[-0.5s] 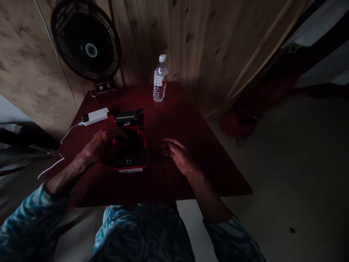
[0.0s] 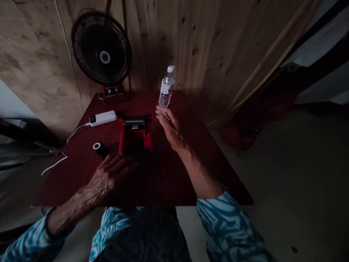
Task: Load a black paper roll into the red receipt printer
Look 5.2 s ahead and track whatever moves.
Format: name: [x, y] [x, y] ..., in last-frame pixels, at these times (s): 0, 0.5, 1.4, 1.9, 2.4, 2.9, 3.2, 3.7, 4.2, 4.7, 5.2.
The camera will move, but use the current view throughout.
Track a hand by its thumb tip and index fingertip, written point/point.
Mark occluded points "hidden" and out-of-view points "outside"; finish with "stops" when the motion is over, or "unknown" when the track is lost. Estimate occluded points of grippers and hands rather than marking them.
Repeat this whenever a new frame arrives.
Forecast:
red receipt printer with black lid: [135, 143] [134, 150] [136, 151] [137, 150] [136, 150] [136, 147] stops
left hand: [130, 175]/[139, 166] [127, 177]/[138, 168] [115, 155]/[119, 144] [122, 153]/[124, 139] [121, 153]/[122, 139] [120, 151]/[119, 139] [124, 148]/[125, 149] [129, 145]/[135, 140] [134, 143]/[138, 147] [134, 142]/[138, 139] [154, 151]/[155, 143]
right hand: [159, 115]/[153, 110] [150, 139]/[142, 132] unknown

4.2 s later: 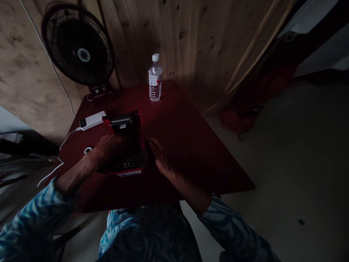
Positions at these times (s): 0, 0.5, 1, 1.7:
black paper roll with white core: hidden hidden [143, 137] [184, 136]
left hand: [125, 144]/[131, 147] [125, 142]/[129, 139] [143, 151]/[145, 141] [89, 157]/[90, 148]
right hand: [150, 142]/[144, 140] [150, 141]/[145, 139] [147, 148]/[148, 139] [176, 135]/[178, 130]

